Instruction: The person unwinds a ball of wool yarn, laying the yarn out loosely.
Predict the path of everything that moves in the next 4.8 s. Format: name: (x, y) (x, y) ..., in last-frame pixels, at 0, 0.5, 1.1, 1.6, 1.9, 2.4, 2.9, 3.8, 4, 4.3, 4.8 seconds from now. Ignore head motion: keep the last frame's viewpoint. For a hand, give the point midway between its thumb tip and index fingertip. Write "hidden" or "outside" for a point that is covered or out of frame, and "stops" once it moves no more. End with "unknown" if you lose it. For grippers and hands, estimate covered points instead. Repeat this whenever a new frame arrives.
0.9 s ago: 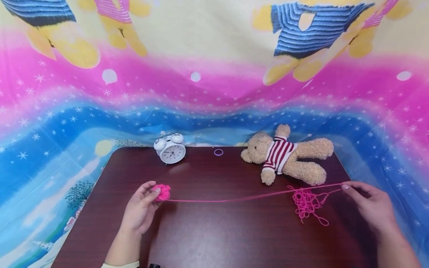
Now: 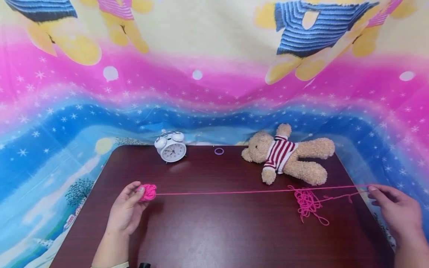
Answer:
pink wool yarn ball: (148, 192) (146, 193) (149, 192) (151, 192) (153, 192) (157, 191) (160, 190) (172, 186) (176, 185) (182, 184) (194, 184)
left hand: (139, 186) (138, 185) (140, 185) (143, 185) (144, 185) (148, 184) (152, 183) (165, 178) (168, 176) (175, 175) (186, 175)
right hand: (362, 187) (353, 188) (325, 189) (307, 190) (300, 191) (291, 187) (271, 183) (241, 181) (234, 182) (222, 184) (202, 185)

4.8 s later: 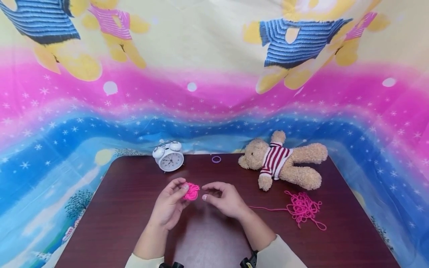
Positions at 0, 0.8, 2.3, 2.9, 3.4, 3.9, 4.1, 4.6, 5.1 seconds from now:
pink wool yarn ball: (191, 191) (196, 192) (188, 194) (183, 195) (179, 195) (175, 196) (174, 196) (168, 196) (161, 198)
left hand: (184, 184) (189, 183) (180, 186) (175, 187) (171, 188) (168, 188) (166, 188) (161, 188) (153, 190)
right hand: (199, 193) (197, 192) (229, 183) (245, 178) (262, 177) (276, 180) (284, 181) (300, 182) (316, 183)

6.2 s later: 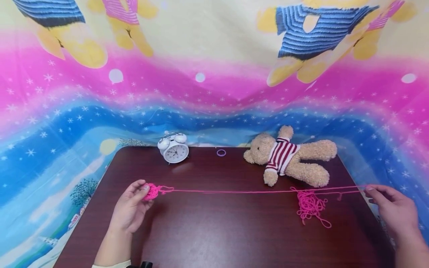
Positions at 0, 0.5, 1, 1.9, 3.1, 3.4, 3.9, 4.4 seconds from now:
pink wool yarn ball: (151, 191) (140, 191) (120, 189) (148, 181) (176, 176) (182, 175) (185, 177) (180, 176)
left hand: (144, 184) (133, 183) (112, 183) (141, 175) (170, 168) (176, 168) (179, 168) (174, 168)
right hand: (359, 186) (373, 189) (374, 190) (311, 188) (246, 192) (227, 194) (212, 199) (219, 199)

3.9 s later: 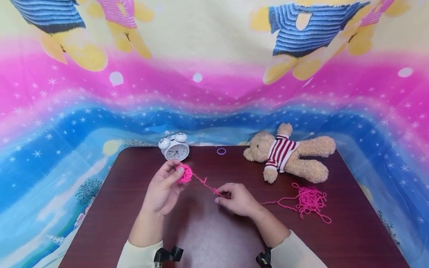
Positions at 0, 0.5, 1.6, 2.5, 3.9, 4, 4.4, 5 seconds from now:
pink wool yarn ball: (184, 174) (180, 174) (153, 174) (143, 178) (138, 186) (135, 186) (124, 187) (118, 189)
left hand: (178, 166) (174, 166) (145, 168) (136, 173) (129, 178) (126, 179) (114, 180) (108, 182)
right hand: (213, 197) (219, 196) (246, 189) (290, 186) (332, 186) (335, 186) (345, 187) (334, 188)

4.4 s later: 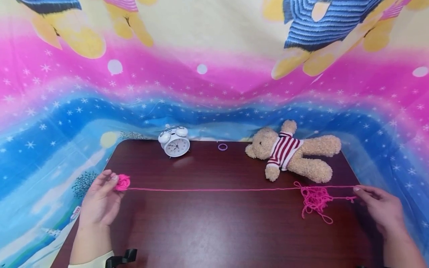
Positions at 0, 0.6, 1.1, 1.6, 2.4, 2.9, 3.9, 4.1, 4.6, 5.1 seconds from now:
pink wool yarn ball: (123, 182) (116, 184) (126, 181) (136, 179) (155, 177) (168, 176) (189, 178) (192, 179) (194, 180) (190, 180)
left hand: (112, 175) (106, 177) (116, 173) (126, 171) (146, 168) (161, 167) (181, 168) stops
right hand: (348, 188) (337, 189) (313, 190) (308, 188) (274, 183) (251, 183) (211, 184) (206, 183) (202, 182) (209, 183)

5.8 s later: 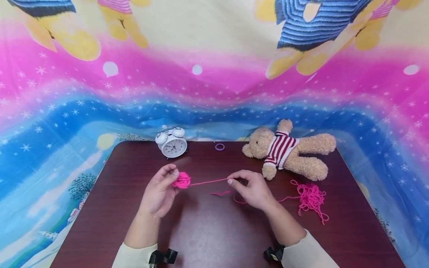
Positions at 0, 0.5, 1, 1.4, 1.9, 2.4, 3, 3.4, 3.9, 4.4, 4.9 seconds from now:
pink wool yarn ball: (182, 180) (175, 181) (167, 182) (162, 183) (158, 181) (156, 178) (151, 182) (146, 181) (142, 179) (136, 183) (137, 183)
left hand: (174, 170) (167, 171) (159, 173) (153, 172) (149, 172) (144, 171) (138, 172) (134, 173) (129, 174) (122, 174) (122, 174)
right hand: (225, 180) (237, 180) (251, 180) (263, 180) (273, 181) (289, 180) (309, 178) (324, 180) (335, 181) (348, 186) (333, 189)

